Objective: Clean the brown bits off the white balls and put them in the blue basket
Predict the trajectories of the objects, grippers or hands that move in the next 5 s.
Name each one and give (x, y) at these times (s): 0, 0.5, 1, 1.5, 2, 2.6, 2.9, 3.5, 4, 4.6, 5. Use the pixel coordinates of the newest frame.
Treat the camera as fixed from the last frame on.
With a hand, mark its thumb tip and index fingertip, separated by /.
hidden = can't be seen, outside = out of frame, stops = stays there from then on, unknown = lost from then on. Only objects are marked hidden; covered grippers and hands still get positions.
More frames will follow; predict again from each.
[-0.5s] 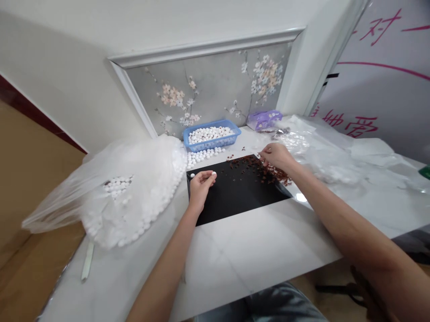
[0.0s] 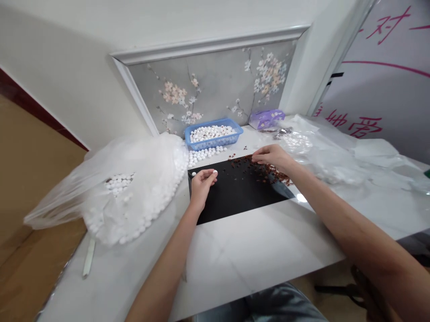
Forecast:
small white ball: (215, 172) (222, 173) (227, 175) (227, 174) (225, 173) (226, 174) (225, 174) (224, 176) (210, 179) hidden hidden
small white ball: hidden hidden hidden hidden hidden hidden hidden hidden (217, 152) (216, 172) (213, 171)
left hand: (218, 172)/(215, 171) (224, 174)/(224, 171) (227, 175)/(227, 173) (226, 175)/(226, 175) (224, 175)/(225, 174) (223, 175)/(224, 175) (224, 175)/(224, 175) (224, 174)/(224, 176) (211, 179)/(210, 181) (215, 178)/(214, 169) (214, 173)/(214, 171)
right hand: (253, 159)/(254, 158) (236, 163)/(230, 160) (232, 166)/(232, 163) (231, 172)/(231, 171) (228, 178)/(228, 170) (227, 178)/(230, 175) (227, 178)/(232, 177) (226, 178)/(230, 175) (217, 154)/(216, 152) (215, 172)/(218, 170) (224, 168)/(226, 168)

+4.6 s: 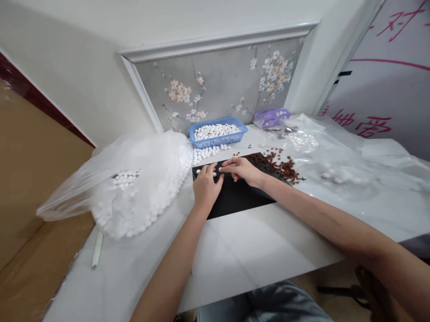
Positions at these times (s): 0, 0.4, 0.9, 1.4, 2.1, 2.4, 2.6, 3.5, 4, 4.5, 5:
left hand: (220, 175)/(219, 166) (219, 170)/(219, 168) (223, 169)/(219, 168) (224, 170)/(220, 167) (222, 168)/(221, 168) (224, 170)/(222, 168) (223, 169)/(222, 167) (224, 168)/(221, 166) (223, 170)/(220, 169) (219, 170)/(220, 170) (222, 178)/(223, 179)
right hand: (220, 169)/(223, 167) (228, 165)/(230, 165) (228, 162)/(228, 163) (225, 164)/(223, 165) (225, 171)/(221, 166) (225, 171)/(222, 167) (225, 171)/(223, 167) (224, 170)/(224, 168) (224, 172)/(223, 168) (236, 156)/(235, 155) (227, 148)/(228, 148)

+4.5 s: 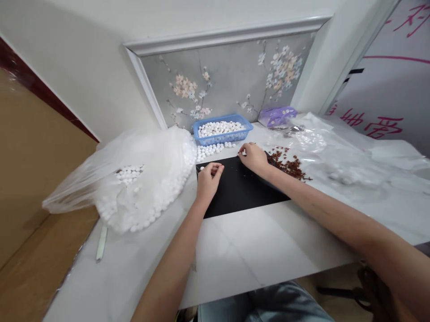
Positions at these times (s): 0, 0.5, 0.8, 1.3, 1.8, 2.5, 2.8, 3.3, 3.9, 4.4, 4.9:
small white ball: hidden (230, 146) (222, 171) (233, 168) (232, 169) (231, 165) (236, 168) stops
left hand: (223, 168)/(224, 167) (226, 176)/(227, 177) (228, 174)/(228, 163) (234, 171)/(233, 169) (233, 172)/(234, 169) (234, 166)/(231, 165) (239, 170)/(237, 166) (238, 168)/(237, 166) (237, 167)/(237, 165) (238, 168)/(237, 165) (239, 168)/(240, 167)
right hand: (240, 154)/(240, 153) (231, 146)/(232, 146) (232, 164)/(234, 170) (265, 154)/(271, 154) (282, 154)/(282, 155) (249, 155)/(249, 154) (243, 160)/(240, 157) (242, 160)/(237, 161) (243, 156)/(243, 161) (242, 162)/(241, 158) (244, 162)/(244, 158)

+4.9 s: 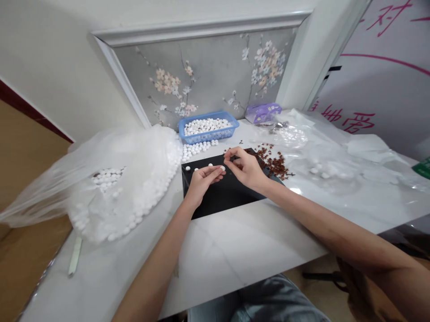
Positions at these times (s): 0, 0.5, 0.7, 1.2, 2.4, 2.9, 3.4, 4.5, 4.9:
small white ball: (222, 168) (222, 169) (222, 169) (223, 170) (221, 169) (221, 171) (221, 173) (205, 174) hidden
small white ball: hidden hidden hidden hidden hidden hidden hidden (214, 144) (208, 166)
left hand: (223, 169)/(225, 168) (223, 171)/(223, 169) (221, 170)/(222, 169) (222, 171)/(223, 169) (221, 171)/(222, 168) (220, 171)/(221, 170) (221, 173)/(222, 173) (204, 176)/(207, 176) (210, 172)/(209, 157)
right hand: (227, 162)/(227, 159) (227, 168)/(226, 167) (226, 172)/(226, 167) (226, 175)/(225, 168) (225, 173)/(224, 166) (224, 174)/(221, 172) (224, 176)/(221, 175) (214, 145)/(214, 143) (210, 160)/(213, 165)

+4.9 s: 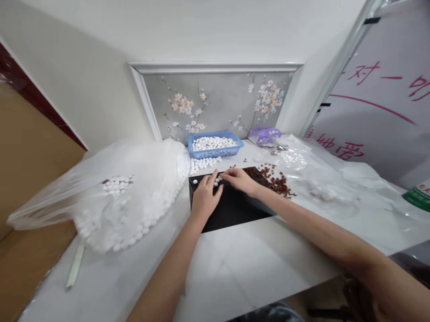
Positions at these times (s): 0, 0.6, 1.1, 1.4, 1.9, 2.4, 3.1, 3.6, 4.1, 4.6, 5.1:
small white ball: (218, 180) (228, 183) (229, 182) (228, 182) (229, 184) (228, 184) (228, 183) (227, 182) (233, 185) stops
left hand: (221, 186)/(220, 171) (231, 185)/(229, 181) (232, 184)/(230, 181) (232, 185)/(229, 181) (232, 184)/(229, 181) (232, 185)/(229, 182) (232, 184)/(229, 182) (231, 183)/(229, 181) (233, 183)/(233, 183) stops
right hand: (220, 174)/(222, 179) (266, 179)/(264, 179) (260, 173)/(258, 173) (258, 170)/(256, 171) (257, 169)/(257, 170) (264, 169)/(261, 165) (260, 165)/(259, 167) (252, 173)/(252, 171) (238, 176)/(239, 178) (238, 181)/(236, 184) (236, 187)/(233, 184)

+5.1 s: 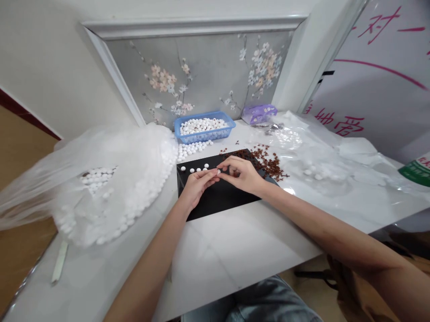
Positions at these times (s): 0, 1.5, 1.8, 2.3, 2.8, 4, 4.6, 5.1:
small white ball: (218, 171) (208, 176) hidden hidden hidden hidden hidden hidden
small white ball: hidden (200, 149) (196, 152) (212, 168) (205, 165) (214, 167) stops
left hand: (217, 171)/(219, 171) (208, 177)/(208, 177) (202, 177)/(202, 177) (214, 172)/(213, 163) (208, 168)/(203, 158) (215, 169)/(215, 164) stops
right hand: (221, 174)/(218, 171) (201, 152)/(198, 148) (196, 152)/(197, 154) (212, 162)/(216, 170) (251, 165)/(248, 163) (217, 164)/(219, 168) stops

